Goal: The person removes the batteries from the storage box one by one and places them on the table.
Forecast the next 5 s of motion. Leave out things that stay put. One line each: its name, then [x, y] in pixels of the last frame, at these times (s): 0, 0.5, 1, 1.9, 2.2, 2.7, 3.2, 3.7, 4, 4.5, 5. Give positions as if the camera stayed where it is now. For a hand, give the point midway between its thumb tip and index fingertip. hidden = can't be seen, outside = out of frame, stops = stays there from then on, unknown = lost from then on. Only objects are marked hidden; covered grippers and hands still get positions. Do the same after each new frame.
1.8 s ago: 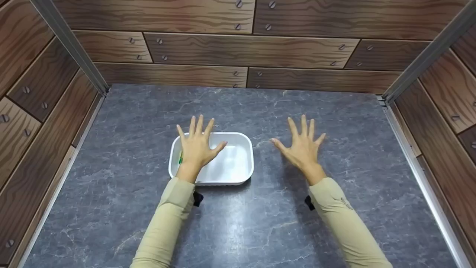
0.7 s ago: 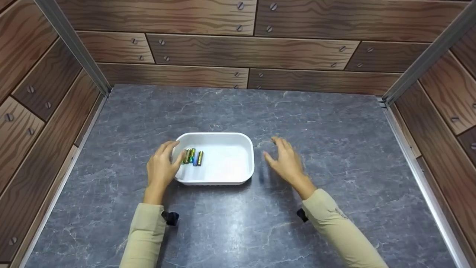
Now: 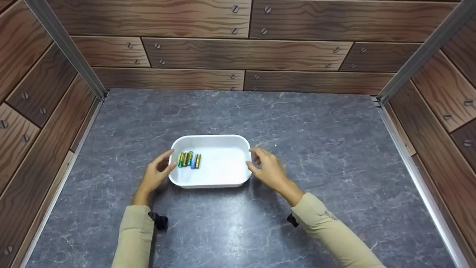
white plastic storage box: [210, 162] [210, 161] [220, 161] [232, 161] stops
black and gold battery: [198, 161] [198, 161] [198, 161] [198, 161] [198, 161] [217, 157] [221, 157] [227, 156] [230, 155] [243, 155] [255, 155]
left hand: [183, 160] [186, 160] [194, 159] [206, 159] stops
right hand: [255, 160] [244, 162] [237, 166] [231, 166] [229, 164] [225, 164] [226, 164] [230, 161] [234, 161] [245, 160] [258, 160]

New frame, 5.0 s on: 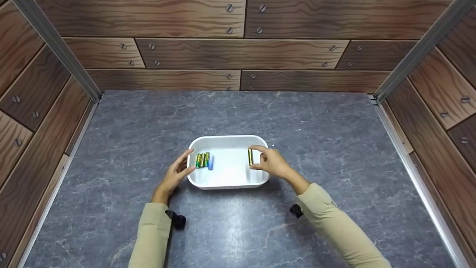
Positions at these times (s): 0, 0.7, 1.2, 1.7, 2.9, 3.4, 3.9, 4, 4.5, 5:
black and gold battery: [251, 157] [267, 156] [276, 156] [275, 160] stops
right hand: [255, 161] [272, 160] [280, 161] [280, 164] [279, 161] [276, 153] [260, 156] [257, 157] [241, 162] [231, 165]

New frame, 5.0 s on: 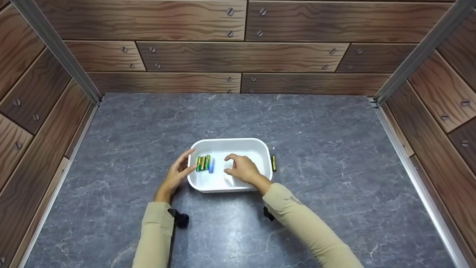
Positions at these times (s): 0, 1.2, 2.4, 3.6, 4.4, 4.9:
blue battery: [211, 166] [211, 165] [217, 165] [236, 165] [254, 162] [265, 161]
right hand: [232, 168] [219, 168] [223, 167] [242, 168] [260, 165] [270, 165]

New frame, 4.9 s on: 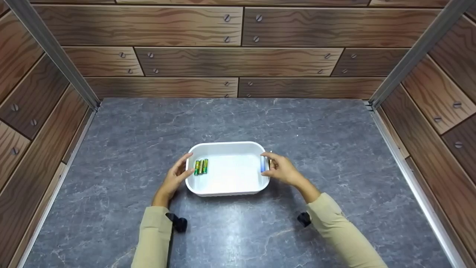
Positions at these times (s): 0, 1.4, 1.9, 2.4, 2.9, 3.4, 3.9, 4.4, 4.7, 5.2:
blue battery: [263, 165] [278, 167] stops
right hand: [268, 168] [282, 170] [283, 169] [283, 168] [280, 164] [270, 162] [257, 165] [243, 171] [237, 174] [225, 175]

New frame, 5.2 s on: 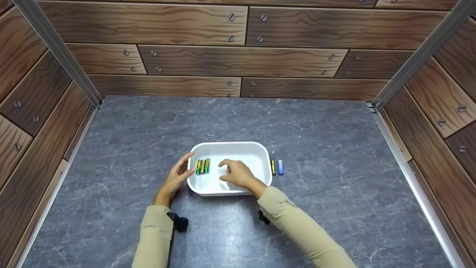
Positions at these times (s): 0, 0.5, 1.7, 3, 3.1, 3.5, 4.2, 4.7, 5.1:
green and gold battery: [207, 165] [207, 165] [207, 167] [213, 165] [215, 163] [219, 163] [233, 161] [243, 160] [251, 160]
right hand: [227, 175] [221, 170] [215, 170] [220, 168] [220, 167] [224, 166] [238, 164] [248, 163] [256, 163]

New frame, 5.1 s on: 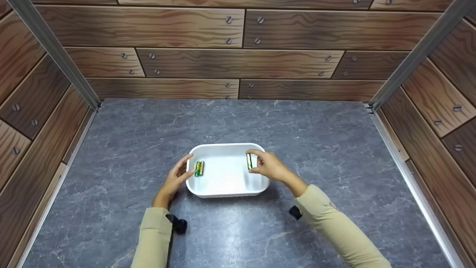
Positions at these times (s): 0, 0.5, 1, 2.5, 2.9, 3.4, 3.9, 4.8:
green and gold battery: [249, 162] [261, 161] [270, 163] [283, 169] [285, 168] [286, 168] [287, 167] hidden
right hand: [254, 165] [266, 164] [274, 166] [288, 170] [290, 171] [290, 170] [289, 168] [275, 164]

